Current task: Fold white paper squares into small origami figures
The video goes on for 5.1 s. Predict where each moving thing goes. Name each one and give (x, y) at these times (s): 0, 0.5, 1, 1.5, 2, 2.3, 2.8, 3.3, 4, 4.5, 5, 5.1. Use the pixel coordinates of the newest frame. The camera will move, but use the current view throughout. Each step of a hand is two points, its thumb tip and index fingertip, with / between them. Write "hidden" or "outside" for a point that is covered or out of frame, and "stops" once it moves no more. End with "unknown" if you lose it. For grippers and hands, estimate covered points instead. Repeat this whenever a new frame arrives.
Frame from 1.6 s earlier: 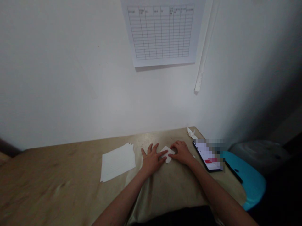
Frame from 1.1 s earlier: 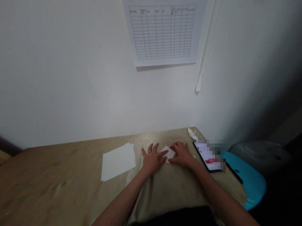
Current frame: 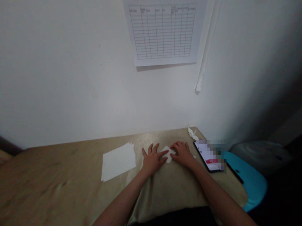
right hand: (171, 155)/(171, 149) (173, 149)/(171, 148) (172, 150)/(171, 148) (171, 155)/(170, 149) (169, 162)/(170, 149) (168, 164)/(170, 149) (170, 156)/(170, 149) (172, 149)/(171, 149) (171, 155)/(168, 153) (169, 159)/(166, 155) (167, 160)/(166, 158) (167, 159)/(166, 158)

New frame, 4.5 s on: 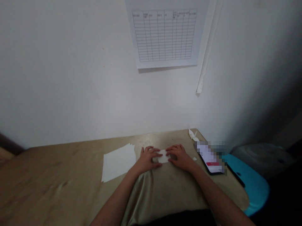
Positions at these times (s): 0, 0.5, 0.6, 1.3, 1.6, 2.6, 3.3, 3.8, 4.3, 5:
left hand: (161, 167)/(162, 156) (161, 159)/(161, 158) (161, 157)/(161, 157) (160, 156)/(160, 155) (160, 156)/(161, 155) (162, 159)/(163, 155) (162, 159)/(163, 153) (162, 159)/(162, 152) (163, 159)/(162, 152) (159, 160)/(162, 152)
right hand: (170, 160)/(166, 157) (167, 162)/(167, 159) (168, 160)/(167, 160) (168, 157)/(169, 158) (168, 158)/(168, 157) (166, 157)/(166, 156) (166, 158)/(164, 153) (165, 158)/(163, 152) (163, 158)/(163, 152) (170, 159)/(165, 154)

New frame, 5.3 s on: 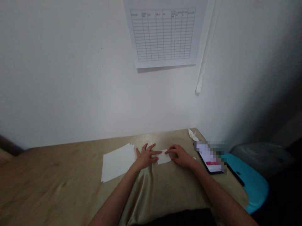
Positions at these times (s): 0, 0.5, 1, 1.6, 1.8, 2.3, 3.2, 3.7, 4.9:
left hand: (158, 160)/(161, 152) (156, 156)/(159, 149) (158, 155)/(159, 154) (163, 162)/(160, 154) (164, 164)/(160, 153) (165, 165)/(160, 153) (157, 155)/(159, 151) (157, 153)/(159, 150) (161, 159)/(161, 151)
right hand: (173, 158)/(166, 153) (168, 160)/(166, 157) (169, 157)/(165, 157) (169, 157)/(165, 157) (169, 157)/(165, 157) (168, 157)/(165, 156) (165, 160)/(165, 155) (166, 160)/(165, 153) (168, 153)/(168, 152)

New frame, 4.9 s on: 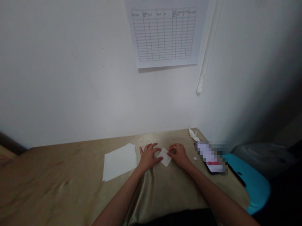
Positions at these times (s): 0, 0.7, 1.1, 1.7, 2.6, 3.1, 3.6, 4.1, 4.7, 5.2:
small folded white paper: (165, 157) (175, 143) (169, 149) (171, 151) (173, 153) (167, 154) stops
left hand: (162, 159)/(162, 151) (161, 155)/(159, 144) (161, 155)/(161, 147) (167, 163)/(169, 155) (166, 162)/(169, 152) (166, 161)/(168, 154) (166, 162)/(167, 153) (165, 162)/(166, 156) (162, 162)/(166, 156) (165, 165)/(166, 156)
right hand: (169, 153)/(169, 152) (177, 144)/(176, 144) (168, 154)/(168, 154) (175, 152)/(170, 147) (176, 148)/(174, 148) (172, 151)/(171, 152) (179, 156)/(171, 155) (176, 156)/(171, 156) (175, 155)/(171, 156) (172, 153)/(170, 153)

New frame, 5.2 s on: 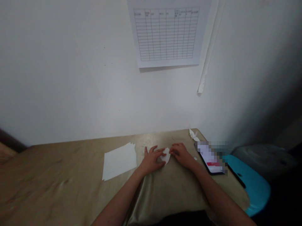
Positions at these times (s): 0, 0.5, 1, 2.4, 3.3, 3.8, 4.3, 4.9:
right hand: (172, 153)/(170, 153) (169, 152)/(167, 153) (169, 152)/(167, 152) (169, 151)/(169, 152) (170, 151)/(170, 152) (170, 151)/(171, 152) (170, 151)/(171, 152) (167, 160)/(170, 151)

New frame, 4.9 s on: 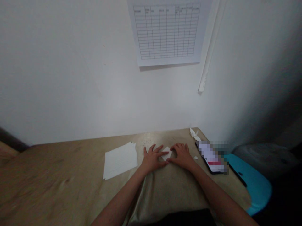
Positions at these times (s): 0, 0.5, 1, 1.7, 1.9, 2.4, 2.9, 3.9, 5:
right hand: (168, 159)/(171, 150) (170, 154)/(172, 150) (173, 151)/(172, 150) (173, 149)/(173, 150) (172, 150)/(173, 150) (170, 159)/(172, 150) (169, 163)/(173, 151) (172, 155)/(172, 151) (172, 153)/(172, 150)

